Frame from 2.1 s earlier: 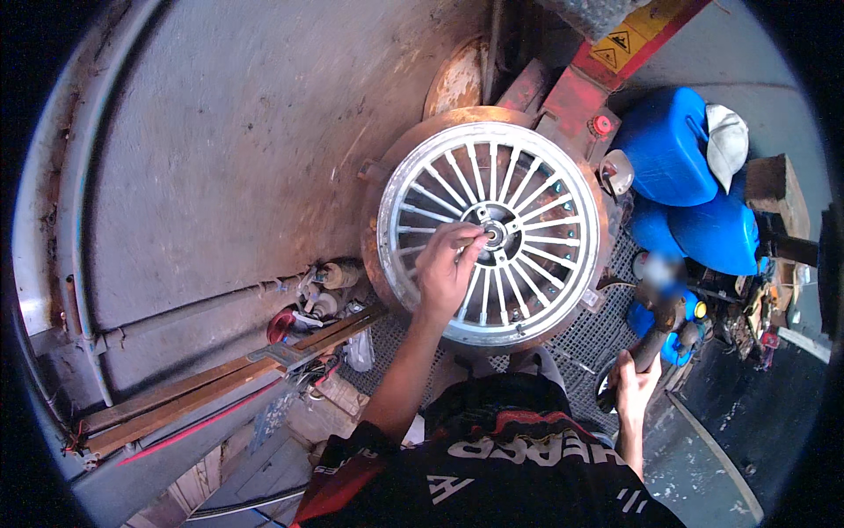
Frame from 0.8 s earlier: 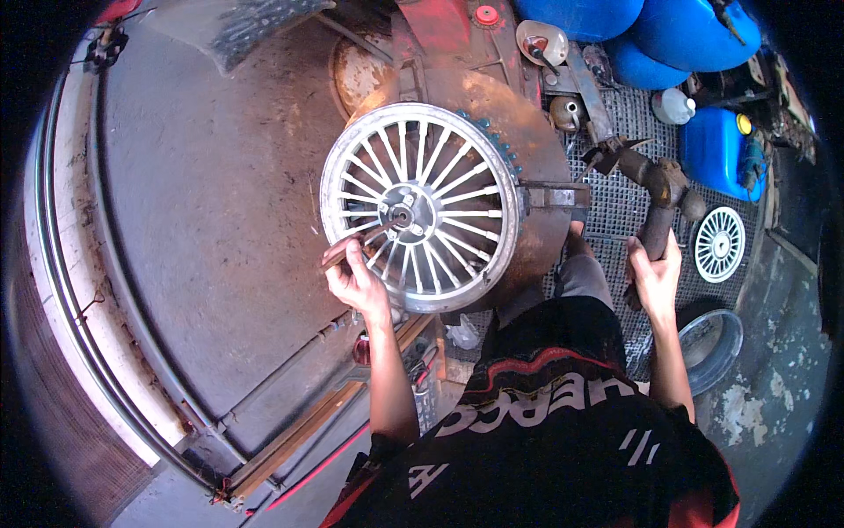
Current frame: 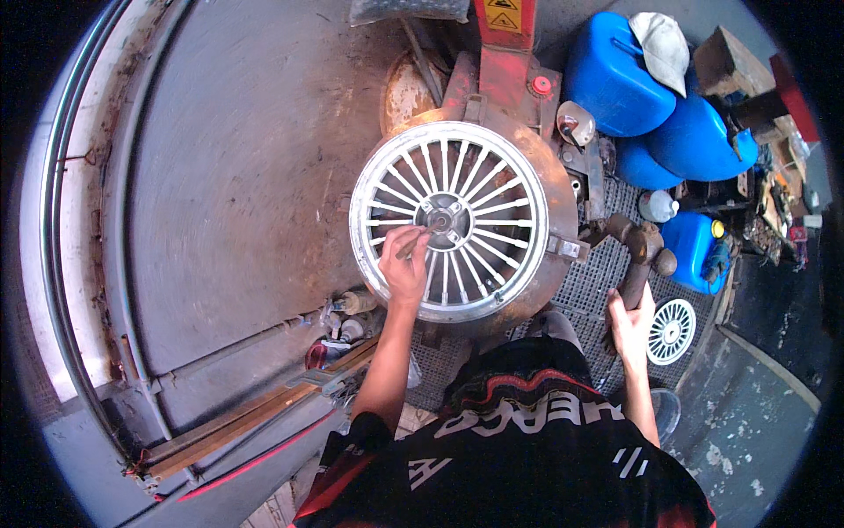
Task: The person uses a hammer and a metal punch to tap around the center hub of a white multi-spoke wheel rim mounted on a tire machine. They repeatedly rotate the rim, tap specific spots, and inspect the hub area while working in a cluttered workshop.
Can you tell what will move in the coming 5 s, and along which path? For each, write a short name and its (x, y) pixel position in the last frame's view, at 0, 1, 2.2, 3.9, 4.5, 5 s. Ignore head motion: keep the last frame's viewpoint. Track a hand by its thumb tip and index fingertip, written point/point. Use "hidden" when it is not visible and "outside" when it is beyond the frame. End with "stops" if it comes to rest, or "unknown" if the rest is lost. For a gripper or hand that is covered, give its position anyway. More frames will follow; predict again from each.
ball-peen hammer: (638, 264) (607, 250) (508, 184) (567, 189) (628, 236) (639, 262)
metal punch: (414, 243) (454, 209) (472, 212) (469, 216) (593, 265) (622, 294)
left hand: (427, 236)/(417, 231) (460, 205)/(455, 200) (473, 203)/(468, 208) (475, 208)/(470, 213) (593, 268)/(582, 259) (630, 305)/(624, 284)
right hand: (613, 291)/(621, 283) (586, 285)/(594, 267) (520, 241)/(521, 210) (557, 248)/(558, 221) (593, 277)/(620, 248) (617, 290)/(638, 266)

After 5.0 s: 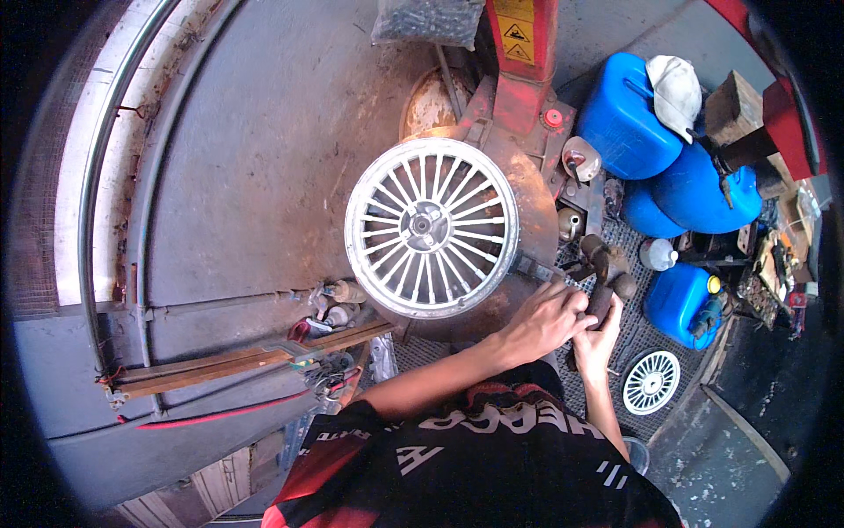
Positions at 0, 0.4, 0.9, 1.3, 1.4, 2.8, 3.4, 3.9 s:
ball-peen hammer: (604, 286) (625, 310) (604, 382) (575, 406) (572, 406) (548, 412) (536, 420) (523, 425)
white multi-spoke wheel rim: (427, 226) (429, 225) (447, 212) (441, 218) (441, 212) (440, 200) (439, 191) (446, 196)
left hand: (585, 325)/(582, 303) (408, 267)/(385, 249) (431, 258)/(412, 238) (425, 264)/(406, 242) (424, 259)/(404, 238) (422, 247)/(406, 225) (419, 239)/(402, 219) (425, 244)/(410, 223)
right hand: (577, 310)/(604, 291) (598, 328)/(625, 314) (582, 383)/(613, 384) (555, 413)/(573, 413) (553, 413)/(572, 414) (528, 414)/(544, 423) (517, 424)/(531, 431) (502, 427)/(521, 436)

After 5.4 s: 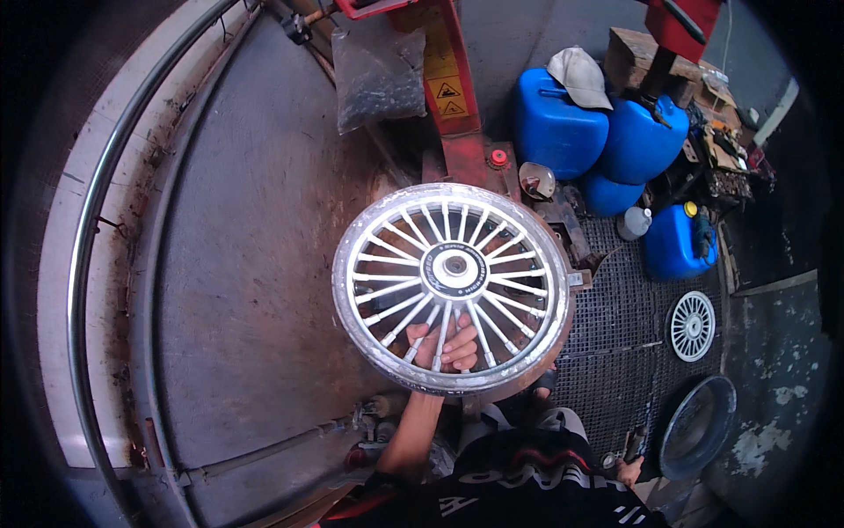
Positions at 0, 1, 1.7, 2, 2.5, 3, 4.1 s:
ball-peen hammer: (634, 445) (646, 414) (641, 398) (635, 404) (631, 400) (632, 407) hidden
white multi-spoke wheel rim: (452, 281) (465, 297) (486, 293) (471, 291) (459, 283) (457, 286) (468, 308)
left hand: (421, 325)/(460, 325) (438, 335)/(464, 339) (453, 325)/(481, 336) (400, 354)/(428, 340) (412, 347)/(425, 346) (373, 356)/(406, 341) (393, 452)/(417, 433)
right hand: (618, 460)/(637, 456) (637, 437)/(654, 422) (636, 424)/(653, 406) (629, 427)/(650, 409) (622, 424)/(638, 413) (620, 429)/(642, 414) (647, 403)/(664, 387)

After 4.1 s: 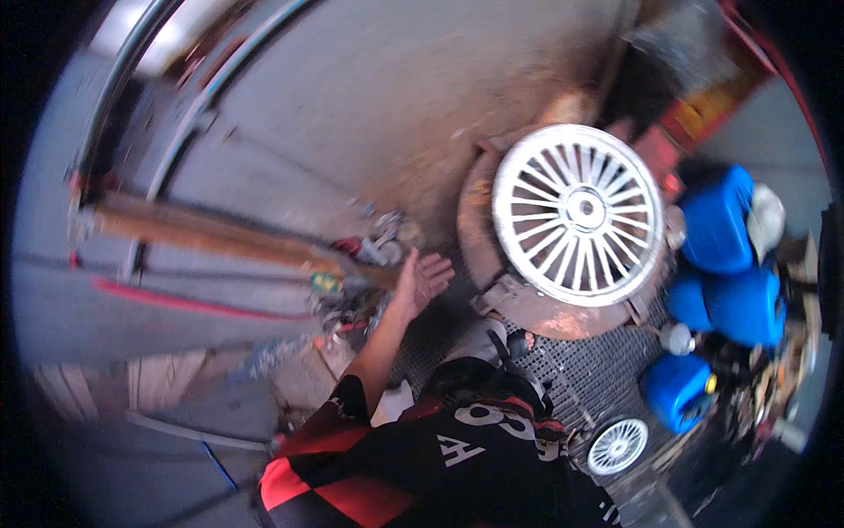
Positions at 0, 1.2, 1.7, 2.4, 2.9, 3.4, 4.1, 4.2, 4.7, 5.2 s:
ball-peen hammer: hidden hidden hidden (596, 435) (583, 425) (609, 404) (619, 311) (622, 304) (647, 284) (691, 319)
metal punch: hidden hidden hidden hidden hidden (595, 404) (592, 324) (593, 313) (603, 238) (591, 183)
left hand: (413, 249)/(439, 257) (364, 333)/(372, 333) (380, 334)/(385, 328) (361, 320)/(376, 321) (349, 313)/(350, 308) (406, 328)/(409, 330) (591, 339)/(598, 322) (593, 328)/(598, 314) (599, 241)/(605, 232) (593, 185)/(592, 179)
right hand: (563, 444)/(580, 450) (636, 339)/(662, 321) (623, 370)/(650, 353) (581, 461)/(604, 456) (564, 440)/(586, 440) (589, 421)/(616, 417) (601, 333)/(642, 309) (600, 323)/(643, 301) (621, 296)/(666, 282) (673, 328)/(702, 314)

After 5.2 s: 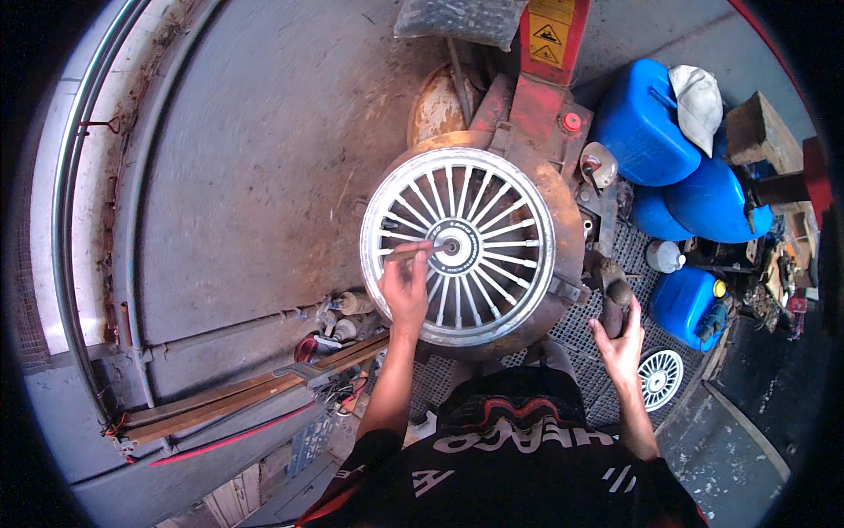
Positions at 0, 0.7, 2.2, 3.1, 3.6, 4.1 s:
ball-peen hammer: (615, 301) (602, 312) (517, 276) (477, 276) (487, 273) (499, 282)
metal punch: (415, 252) (438, 253) (457, 243) (462, 250) (473, 258) (476, 257)
left hand: (418, 253)/(416, 246) (447, 246)/(445, 240) (461, 248)/(463, 243) (478, 255)/(472, 238) (480, 258)/(478, 251) (484, 258)/(479, 253)
right hand: (594, 322)/(626, 288) (577, 336)/(612, 313) (506, 318)/(526, 295) (475, 318)/(493, 292) (481, 319)/(494, 298) (483, 326)/(489, 303)

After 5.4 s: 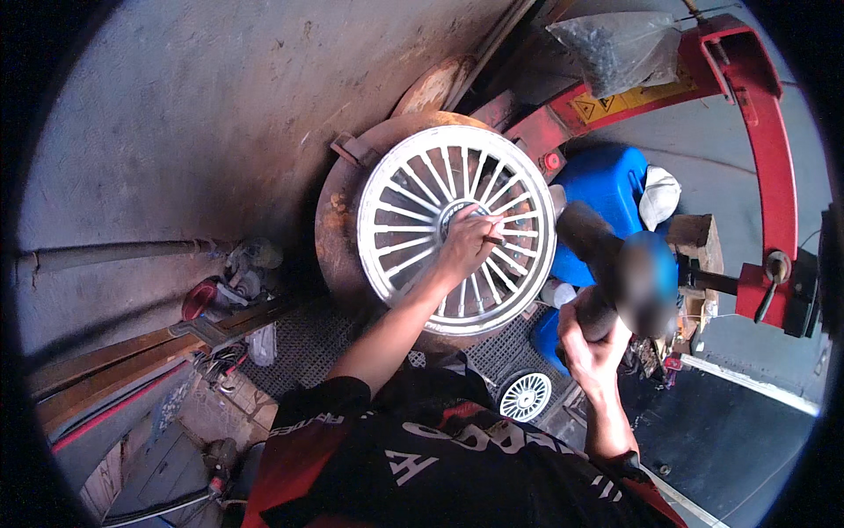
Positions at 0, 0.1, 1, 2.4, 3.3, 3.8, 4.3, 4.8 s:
ball-peen hammer: (607, 280) (563, 277) (550, 269) (585, 279) (600, 300) (622, 300) (551, 257) (623, 282)
right hand: (550, 317)/(558, 303) (533, 314)/(541, 297) (544, 314)/(552, 293) (556, 313)/(564, 297) (569, 327)/(580, 322) (550, 323)/(558, 304) (547, 311)/(556, 288) (572, 319)/(578, 310)

